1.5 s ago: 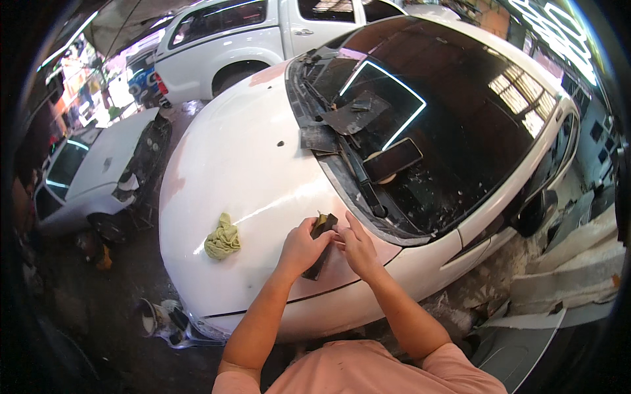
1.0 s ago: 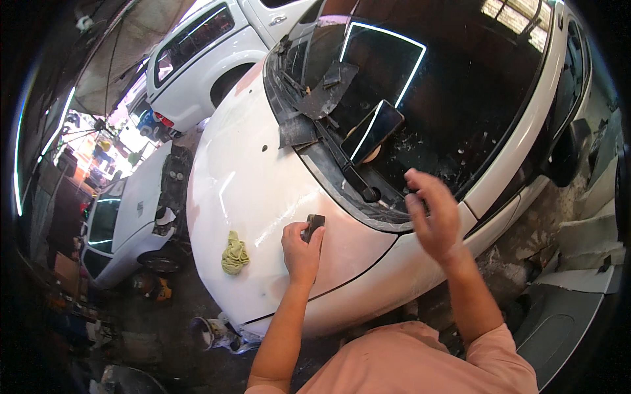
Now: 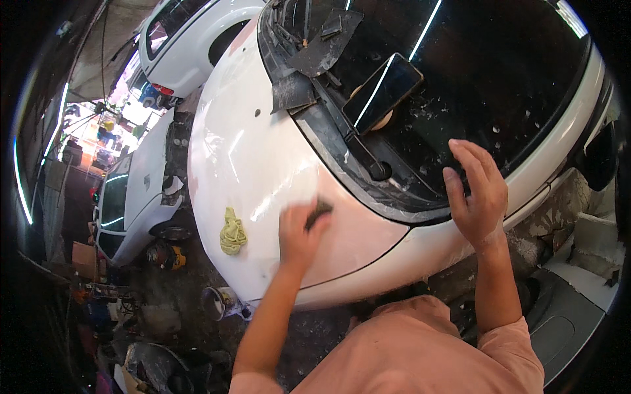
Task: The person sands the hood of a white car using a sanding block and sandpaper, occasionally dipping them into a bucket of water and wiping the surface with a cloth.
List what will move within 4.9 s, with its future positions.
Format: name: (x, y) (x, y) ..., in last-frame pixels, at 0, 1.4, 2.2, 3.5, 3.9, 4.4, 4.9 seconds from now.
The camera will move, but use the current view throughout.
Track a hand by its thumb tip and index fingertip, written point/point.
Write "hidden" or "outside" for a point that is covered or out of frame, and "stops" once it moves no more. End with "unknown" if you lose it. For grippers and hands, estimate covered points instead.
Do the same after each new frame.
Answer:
sanding block: (318, 212) (319, 181) (318, 199) (313, 195) (312, 177) (322, 221) (312, 207)
black sandpaper sheet: (317, 215) (317, 184) (315, 202) (311, 198) (309, 180) (318, 225) (309, 211)
left hand: (326, 214)/(312, 200) (328, 197)/(317, 182) (327, 204)/(312, 193) (327, 204)/(314, 193) (324, 190)/(312, 180) (329, 220)/(316, 205) (323, 214)/(311, 199)
right hand: (449, 171)/(452, 144) (461, 152)/(463, 130) (466, 153)/(468, 131) stops

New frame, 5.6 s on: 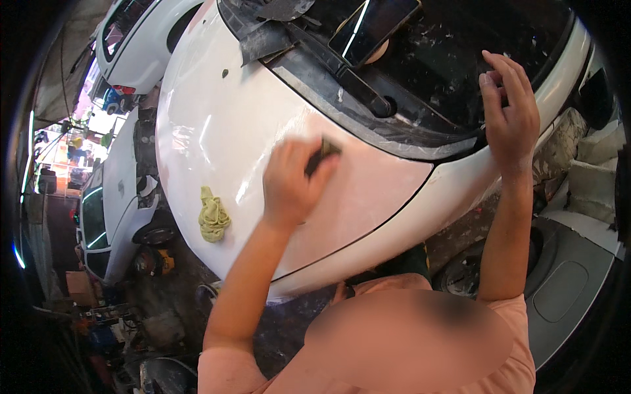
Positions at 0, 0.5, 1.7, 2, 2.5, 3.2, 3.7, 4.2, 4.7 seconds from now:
sanding block: (321, 154) (319, 144) (331, 178) (327, 188) (238, 154) (284, 326) (320, 323) (321, 330) (326, 337)
black sandpaper sheet: (317, 160) (314, 150) (325, 184) (321, 194) (237, 159) (265, 326) (301, 327) (302, 334) (308, 339)
left hand: (333, 158)/(319, 145) (324, 154)/(311, 139) (336, 179)/(320, 161) (335, 190)/(320, 169) (250, 159)/(234, 146) (262, 326)/(261, 322) (298, 330)/(296, 327) (299, 336)/(298, 331) (304, 341)/(305, 338)
right hand: (486, 77)/(486, 55) (487, 76)/(485, 54) (488, 76)/(486, 53) (491, 77)/(488, 54) (444, 108)/(438, 78) (301, 220)/(269, 189) (355, 226)/(308, 189) unknown

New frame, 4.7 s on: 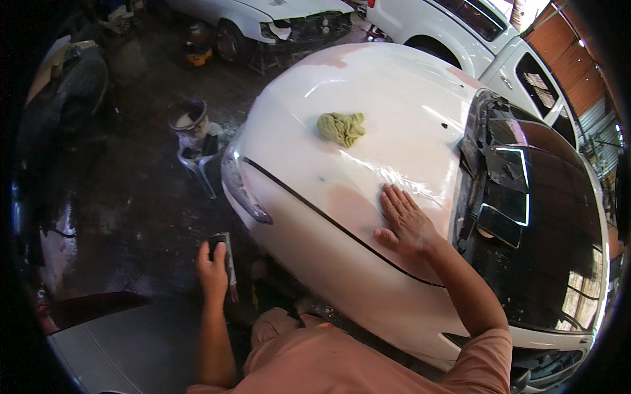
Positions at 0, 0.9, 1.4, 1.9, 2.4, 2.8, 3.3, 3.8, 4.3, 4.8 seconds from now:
sanding block: (229, 264) (202, 191) (202, 167) (218, 162) (208, 166) (203, 154) (208, 168) (203, 153) (192, 156) (193, 147)
black sandpaper sheet: (217, 246) (188, 190) (194, 176) (188, 172) (199, 184) hidden hidden hidden hidden hidden
black sandpaper sheet: (210, 145) (210, 145) (210, 145) (210, 145) (210, 145) (212, 148) (214, 151) (211, 116) (185, 153) (184, 130)
left hand: (218, 243)/(214, 241) (181, 179)/(184, 177) (182, 168)/(188, 169) (177, 172)/(178, 172) (196, 180)/(196, 188) (202, 173)/(202, 175) (222, 160)/(224, 158) (203, 127)/(210, 125) (183, 155)/(184, 153) (184, 139)/(185, 140)
right hand: (376, 232)/(385, 194) (234, 220)/(238, 195) (210, 174)/(208, 178) (223, 175)/(226, 173) (201, 172)/(208, 171) (199, 156)/(203, 160) (199, 169)/(205, 174) (196, 155)/(204, 158) (183, 155)/(195, 163) (187, 153)/(195, 158)

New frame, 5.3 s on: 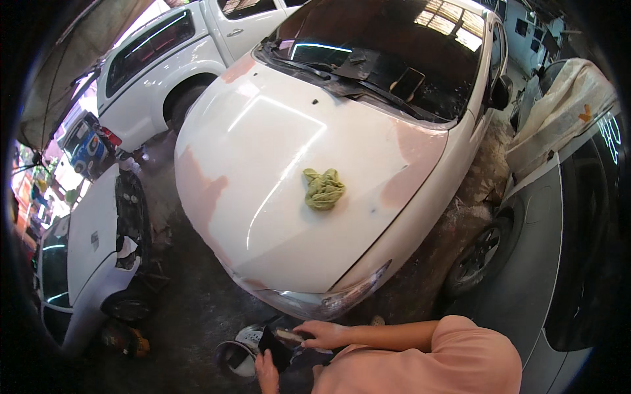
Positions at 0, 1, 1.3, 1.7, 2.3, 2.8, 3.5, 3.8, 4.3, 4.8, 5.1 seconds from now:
sanding block: (290, 337) (400, 250) (403, 234) (392, 178) (402, 119) (392, 128) (395, 115) (395, 117) (382, 119) (394, 148) (405, 126)
black sandpaper sheet: (275, 349) (414, 235) (410, 220) (393, 172) (400, 113) (386, 122) (389, 111) (390, 112) (377, 115) (387, 142) (398, 122)
left hand: (271, 353)/(268, 349) (393, 248)/(395, 242) (396, 226)/(399, 221) (408, 188)/(406, 186) (349, 195)/(327, 179) stops
right hand: (304, 345)/(295, 329) (399, 263)/(411, 241) (412, 227)/(417, 211) (414, 194)/(416, 173) (407, 134)/(402, 120) (401, 139)/(393, 128) (403, 127)/(395, 117) (405, 127)/(396, 117) (393, 130)/(385, 122) (407, 154)/(398, 143) (414, 139)/(406, 126)

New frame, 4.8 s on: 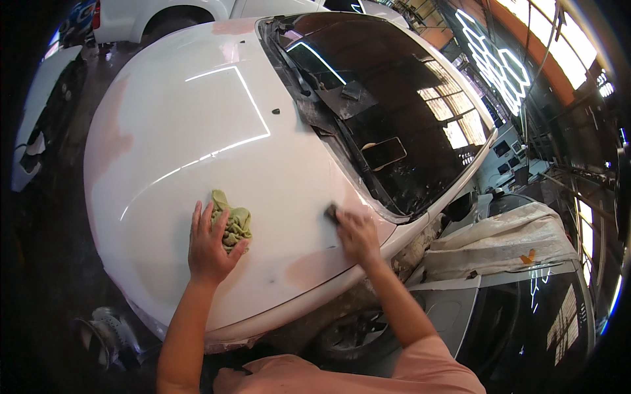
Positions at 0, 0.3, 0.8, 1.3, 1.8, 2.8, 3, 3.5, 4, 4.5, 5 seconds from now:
sanding block: (334, 215) (360, 197) (342, 237) (358, 227) (365, 198) (337, 216) (347, 186) (345, 170) (330, 184) (303, 227) (303, 223)
black sandpaper sheet: (333, 214) (359, 196) (341, 236) (357, 226) (364, 197) (336, 215) (346, 185) (344, 169) (329, 183) (302, 226) (302, 222)
right hand: (345, 229)/(343, 213) (361, 216)/(362, 198) (349, 247)/(350, 229) (362, 239)/(361, 223) (365, 218)/(367, 204) (341, 227)/(337, 210) (350, 202)/(348, 187) (343, 187)/(344, 173) (332, 205)/(333, 191) (319, 232)/(318, 217) (318, 224)/(314, 210)

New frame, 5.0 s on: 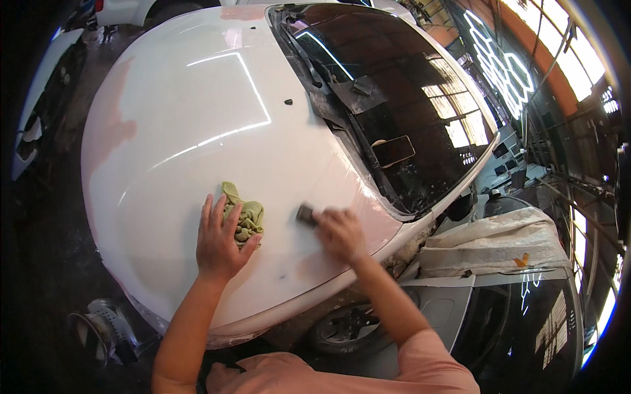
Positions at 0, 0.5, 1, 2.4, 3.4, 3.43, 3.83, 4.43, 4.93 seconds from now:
sanding block: (309, 216) (346, 187) (356, 170) (355, 329) (357, 337) (357, 337) (355, 323) (349, 319) (369, 304)
black sandpaper sheet: (308, 215) (345, 186) (354, 169) (355, 330) (357, 338) (357, 338) (355, 324) (349, 320) (369, 303)
left hand: (254, 236)/(239, 205) (262, 237)/(247, 205) (260, 237)/(246, 206) (326, 250)/(343, 220) (389, 258)/(394, 226) (388, 259)/(393, 226) (341, 274)/(343, 238) (340, 269)/(323, 238) (375, 267)/(370, 239)
right hand: (324, 217)/(321, 203) (350, 202)/(351, 187) (356, 191)/(356, 178) (353, 339)/(358, 330) (356, 346)/(360, 338) (357, 345)/(361, 337) (353, 330)/(357, 320) (348, 329)/(351, 319) (365, 312)/(373, 301)

